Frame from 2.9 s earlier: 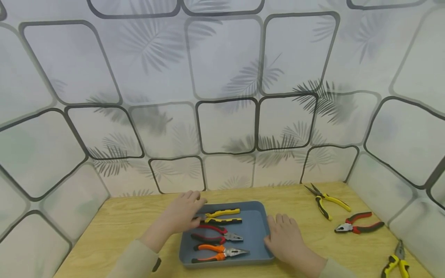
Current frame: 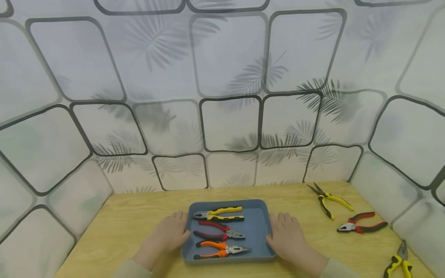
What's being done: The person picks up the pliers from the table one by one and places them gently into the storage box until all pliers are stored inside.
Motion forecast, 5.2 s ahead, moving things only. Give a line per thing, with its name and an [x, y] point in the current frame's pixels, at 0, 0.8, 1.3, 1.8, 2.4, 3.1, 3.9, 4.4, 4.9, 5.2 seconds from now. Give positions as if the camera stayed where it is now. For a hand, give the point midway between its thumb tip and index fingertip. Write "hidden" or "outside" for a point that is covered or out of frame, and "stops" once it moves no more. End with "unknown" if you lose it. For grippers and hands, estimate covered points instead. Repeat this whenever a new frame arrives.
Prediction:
right hand: [271, 226] [271, 225] [271, 225] [271, 225] [270, 218] [277, 211] [286, 211] [293, 208] [302, 208] [305, 205]

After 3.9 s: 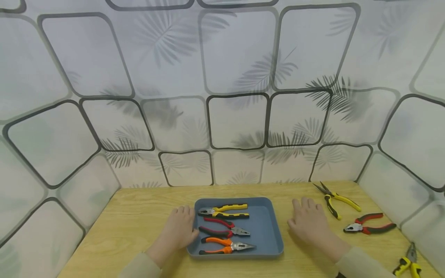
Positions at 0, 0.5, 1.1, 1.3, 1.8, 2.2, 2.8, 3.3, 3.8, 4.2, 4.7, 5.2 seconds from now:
right hand: [291, 210] [298, 207] [308, 207] [311, 204] [317, 200] [320, 199] [327, 196] [329, 197] [329, 198] [329, 198] [331, 199] [332, 200]

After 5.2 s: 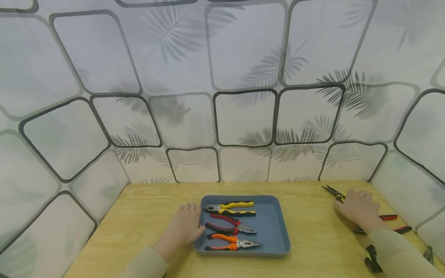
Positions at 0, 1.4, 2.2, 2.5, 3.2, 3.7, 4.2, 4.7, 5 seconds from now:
yellow and black needle-nose pliers: [344, 198] [326, 197] [311, 197] [306, 197] [296, 199] [289, 200] [282, 203] [275, 207] [269, 209]
right hand: [342, 200] [324, 194] [307, 197] [302, 196] [291, 198] [284, 200] [279, 205] [273, 208] [268, 210]

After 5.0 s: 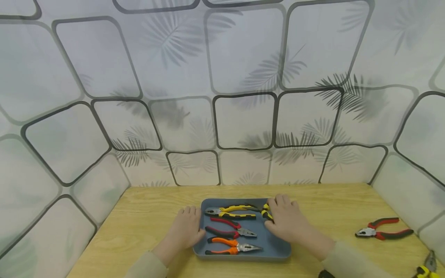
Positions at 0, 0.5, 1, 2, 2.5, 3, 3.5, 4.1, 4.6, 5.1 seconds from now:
yellow and black needle-nose pliers: [270, 212] [262, 214] [258, 216] stops
right hand: [268, 213] [260, 216] [256, 218] [252, 217] [251, 210] [252, 211] [255, 213] [260, 210] [268, 209] [274, 210]

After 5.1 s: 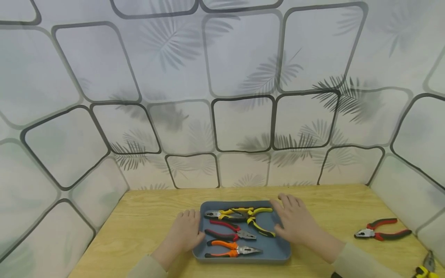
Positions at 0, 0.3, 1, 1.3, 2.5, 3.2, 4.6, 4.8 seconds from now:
right hand: [273, 212] [277, 213] [284, 214] [288, 215] [301, 216] [309, 217] [329, 218] [332, 218]

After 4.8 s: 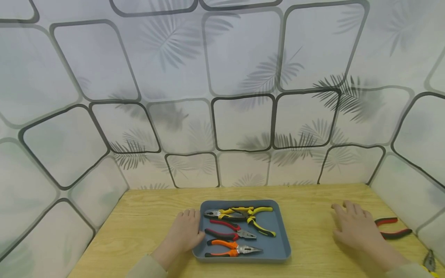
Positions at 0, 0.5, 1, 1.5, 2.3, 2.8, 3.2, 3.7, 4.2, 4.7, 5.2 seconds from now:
right hand: [333, 218] [341, 219] [348, 220] [352, 224] [364, 227] [369, 230] [371, 230] [372, 230] [371, 231] [369, 231] [367, 231]

